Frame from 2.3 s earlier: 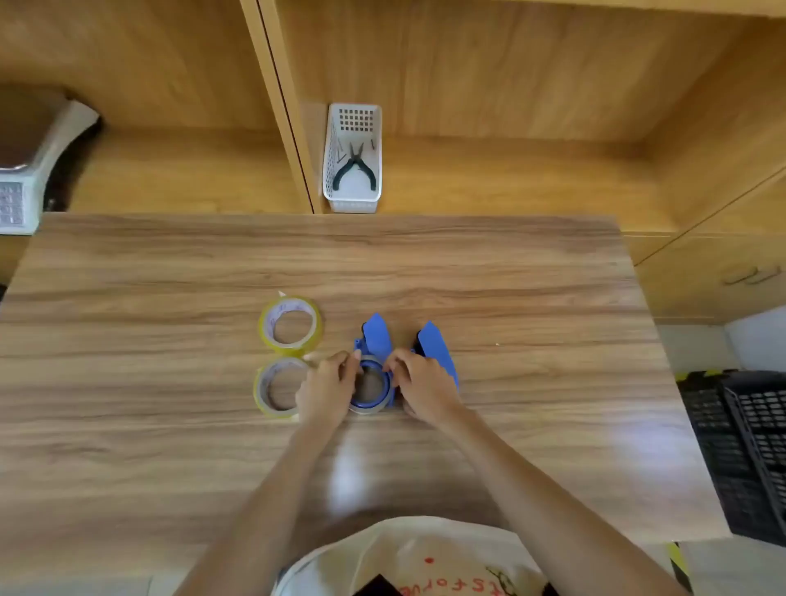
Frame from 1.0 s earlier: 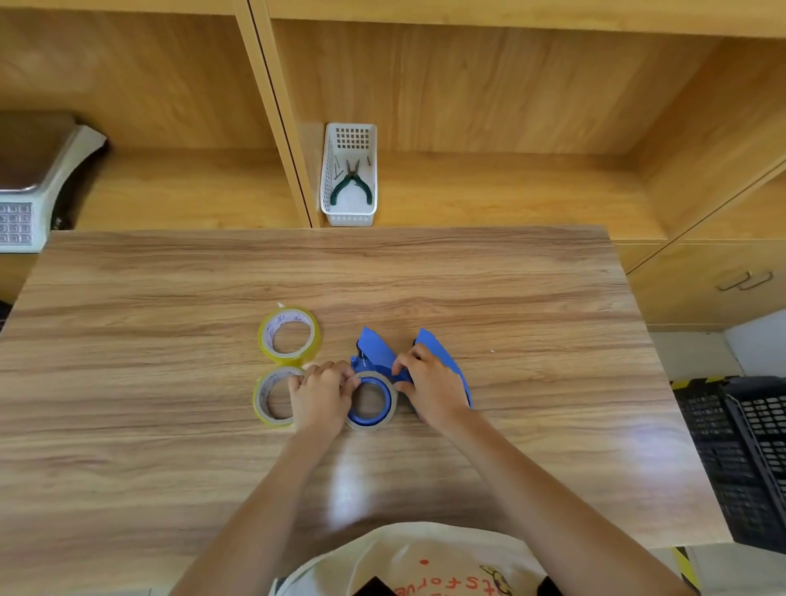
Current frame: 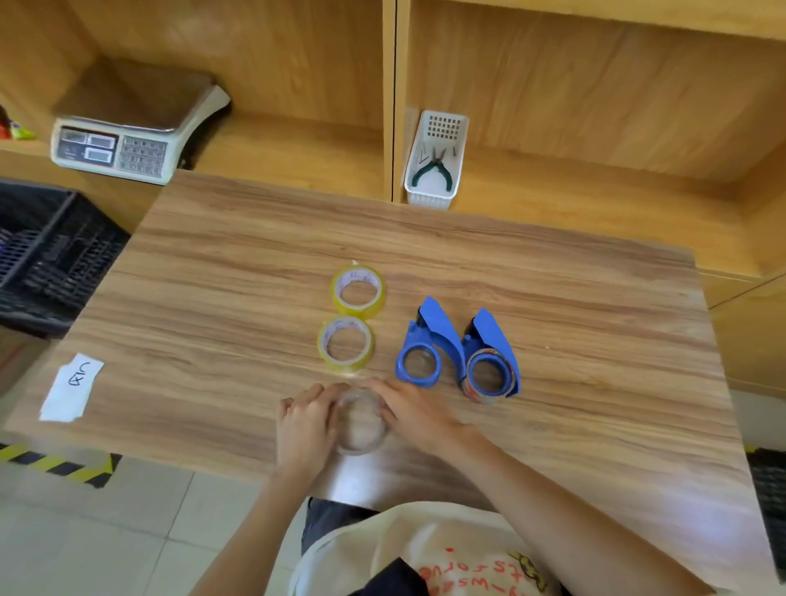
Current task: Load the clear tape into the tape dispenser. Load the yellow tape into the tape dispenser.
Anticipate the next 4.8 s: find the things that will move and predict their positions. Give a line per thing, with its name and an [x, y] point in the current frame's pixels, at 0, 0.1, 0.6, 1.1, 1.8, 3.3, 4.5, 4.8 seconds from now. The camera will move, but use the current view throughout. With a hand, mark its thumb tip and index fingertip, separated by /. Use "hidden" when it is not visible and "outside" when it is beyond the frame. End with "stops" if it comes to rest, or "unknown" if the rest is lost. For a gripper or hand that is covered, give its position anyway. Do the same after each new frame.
nearly empty tape roll with red print: [488, 376] [488, 376] [488, 376] [488, 376] [490, 375] [391, 382] [353, 426] [353, 426]
blue tape dispenser: [491, 356] [491, 356] [491, 356] [481, 354] [485, 359] [512, 357] stops
left hand: [339, 402]/[344, 392] [335, 407]/[343, 397] [346, 406]/[354, 376] [411, 357]/[421, 351] [473, 350]/[478, 350] [378, 360]/[380, 359] [316, 362]/[331, 345] [317, 373]/[330, 357]
right hand: [379, 408]/[359, 376] [377, 412]/[357, 379] [398, 405]/[375, 380] [483, 349]/[476, 344] [518, 367]/[518, 340] [419, 363]/[418, 361] [380, 366]/[359, 337] [400, 360]/[367, 338]

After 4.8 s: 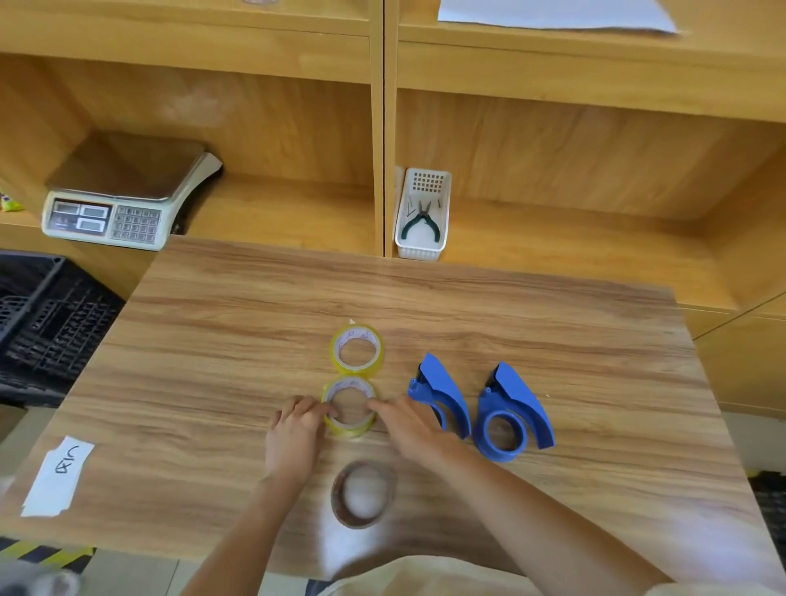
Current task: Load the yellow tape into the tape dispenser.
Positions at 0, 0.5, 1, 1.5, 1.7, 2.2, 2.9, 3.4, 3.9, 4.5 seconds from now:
yellow tape roll: [349, 406] [416, 404] [430, 425] stops
yellow tape roll: [357, 350] [357, 350] [357, 350] [357, 350] [357, 350] [357, 350] [356, 351] [374, 347] [471, 376] [512, 429]
left hand: [321, 442]/[334, 424] [395, 440]/[399, 426] [397, 474]/[412, 451] [408, 465]/[420, 429] [392, 454]/[413, 443] [407, 429]/[416, 399] [329, 375]/[344, 368] [354, 385]/[366, 364] [461, 424]/[473, 405] [508, 509]/[509, 474]
right hand: [405, 423]/[369, 401] [443, 404]/[432, 394] [469, 429]/[446, 414] [467, 407]/[453, 394] [473, 401]/[458, 376] [449, 371]/[433, 342] [399, 358]/[371, 354] [418, 342]/[393, 347] [521, 372]/[498, 377] [558, 425]/[535, 426]

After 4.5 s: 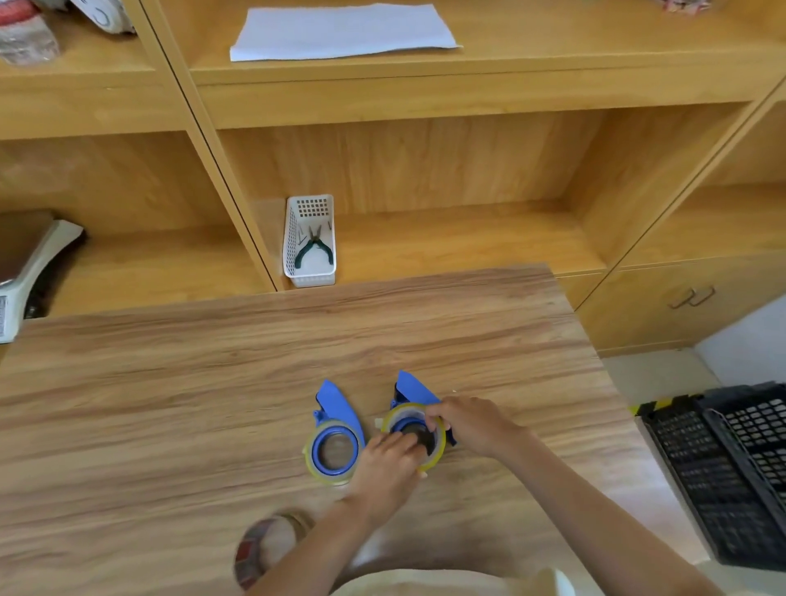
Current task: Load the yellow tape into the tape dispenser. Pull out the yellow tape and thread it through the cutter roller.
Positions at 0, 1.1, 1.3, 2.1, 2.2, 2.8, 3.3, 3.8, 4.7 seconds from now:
blue tape dispenser: [336, 426] [336, 426] [336, 426] [335, 426] [335, 426] [319, 379] [335, 374] [327, 376] [325, 386]
yellow tape roll: [334, 452] [334, 452] [334, 452] [336, 453] [336, 454] [315, 417] [328, 411] [316, 416] [321, 428]
left hand: [422, 519]/[418, 484] [376, 508]/[407, 478] [382, 509]/[412, 469] [324, 462]/[331, 413] [324, 454]/[330, 407] [297, 423]/[308, 404] [316, 400]/[317, 409] [313, 394]/[304, 421] [328, 416]/[312, 360]
right hand: [454, 421]/[435, 428] [450, 426]/[435, 403] [450, 421]/[433, 394] [337, 441]/[339, 380] [341, 435]/[338, 379] [328, 406]/[336, 365] [344, 401]/[349, 362] [331, 399]/[349, 333] [334, 416]/[334, 369]

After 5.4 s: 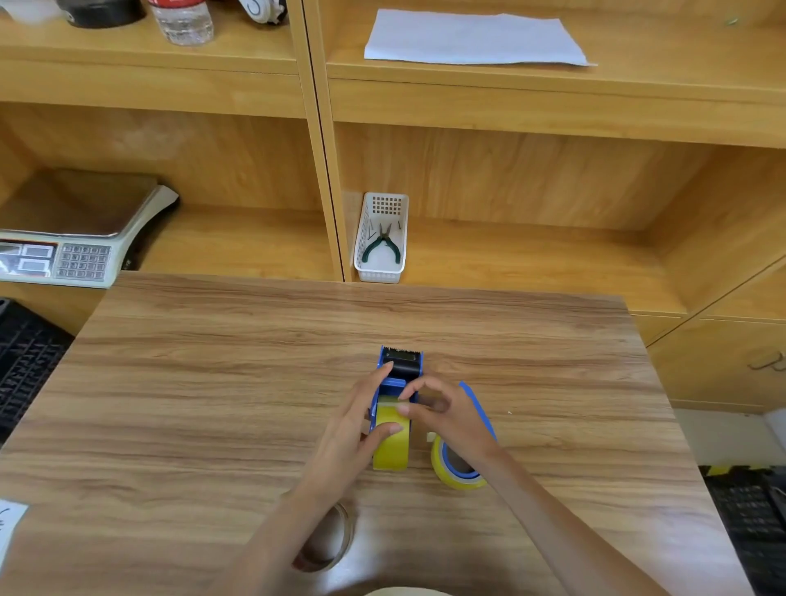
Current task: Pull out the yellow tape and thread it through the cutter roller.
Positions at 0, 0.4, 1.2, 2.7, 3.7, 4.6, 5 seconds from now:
blue tape dispenser: [397, 391] [394, 396] [396, 397] [401, 400] [409, 403] [411, 413] [415, 410]
yellow tape roll: [392, 435] [389, 441] [391, 443] [398, 446] [405, 448] [407, 458] [411, 454]
left hand: [403, 420]/[392, 364] [399, 418]/[392, 371] [399, 419]/[393, 372] [404, 426]/[397, 370] [417, 436]/[411, 369] [417, 433]/[406, 360] [422, 442]/[402, 356]
right hand: [396, 405]/[402, 402] [393, 406]/[394, 403] [402, 401]/[400, 404] [416, 391]/[424, 401] [428, 380]/[428, 393] [429, 377]/[430, 387] [435, 369]/[434, 384]

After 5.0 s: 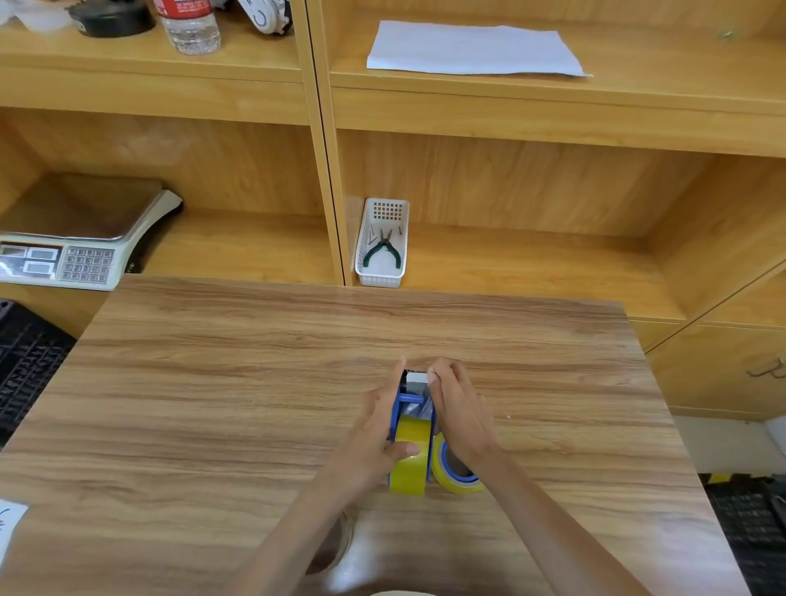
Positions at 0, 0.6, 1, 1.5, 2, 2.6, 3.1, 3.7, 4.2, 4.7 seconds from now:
blue tape dispenser: [414, 412] [424, 407] [423, 406] [426, 413] [428, 415] [427, 409] [423, 408] [404, 392] [399, 403] [378, 404]
yellow tape roll: [410, 456] [416, 453] [411, 454] [414, 461] [414, 460] [412, 456] [410, 453] [396, 435] [394, 440] [376, 442]
left hand: [421, 444]/[401, 358] [418, 454]/[423, 371] [428, 438]/[415, 361] [426, 461]/[419, 372] [422, 469]/[421, 376] [414, 466]/[432, 382] [410, 462]/[433, 381] [407, 442]/[401, 360] [390, 439]/[396, 364] [365, 437]/[364, 373]
right hand: [435, 372]/[433, 386] [442, 361]/[442, 377] [442, 360]/[444, 374] [445, 359]/[445, 372] [447, 357]/[444, 374] [437, 377]/[434, 385] [439, 374]/[431, 380] [419, 374]/[420, 366] [403, 383]/[407, 379] [369, 392]/[404, 385]

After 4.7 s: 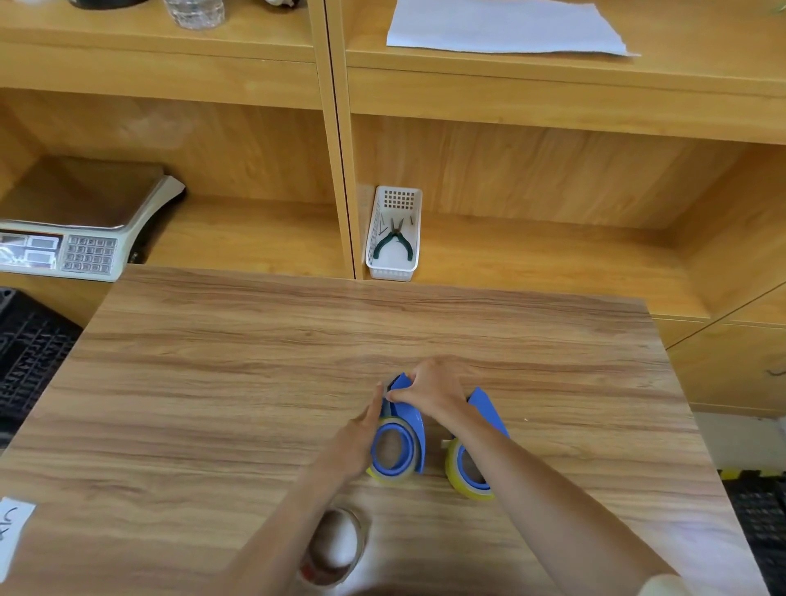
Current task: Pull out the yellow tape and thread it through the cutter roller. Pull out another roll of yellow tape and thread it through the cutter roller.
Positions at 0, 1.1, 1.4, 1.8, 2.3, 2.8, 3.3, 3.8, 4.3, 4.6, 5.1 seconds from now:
blue tape dispenser: [400, 423] [419, 448] [419, 448] [419, 448] [419, 448] [419, 448] [419, 448] hidden hidden hidden hidden
blue tape dispenser: [480, 436] [480, 436] [488, 443] [488, 443] [471, 416] [452, 409] [441, 411] [444, 414] [442, 420] [441, 418] [436, 416]
yellow tape roll: [392, 450] [397, 465] [397, 465] [397, 465] [397, 465] [397, 465] [397, 465] hidden hidden hidden hidden
yellow tape roll: [474, 468] [474, 468] [482, 467] [485, 468] [468, 451] [445, 446] [432, 446] [436, 458] [439, 466] [439, 464] [434, 461]
left hand: [378, 442]/[378, 376] [355, 430]/[368, 384] [375, 415]/[394, 390] [390, 424]/[407, 400] [451, 434]/[437, 383] [451, 423]/[425, 362] [439, 417]/[412, 353] [452, 427]/[418, 358] [451, 423]/[429, 358] [451, 417]/[433, 360] [451, 423]/[435, 362]
right hand: [383, 395]/[420, 390] [412, 385]/[424, 391] [470, 450]/[454, 391] [492, 443]/[470, 382] [468, 419]/[463, 352] [432, 414]/[452, 342] [425, 415]/[429, 400] [427, 406]/[437, 409] [435, 404]/[449, 408] [437, 405]/[447, 409] [436, 393]/[445, 402]

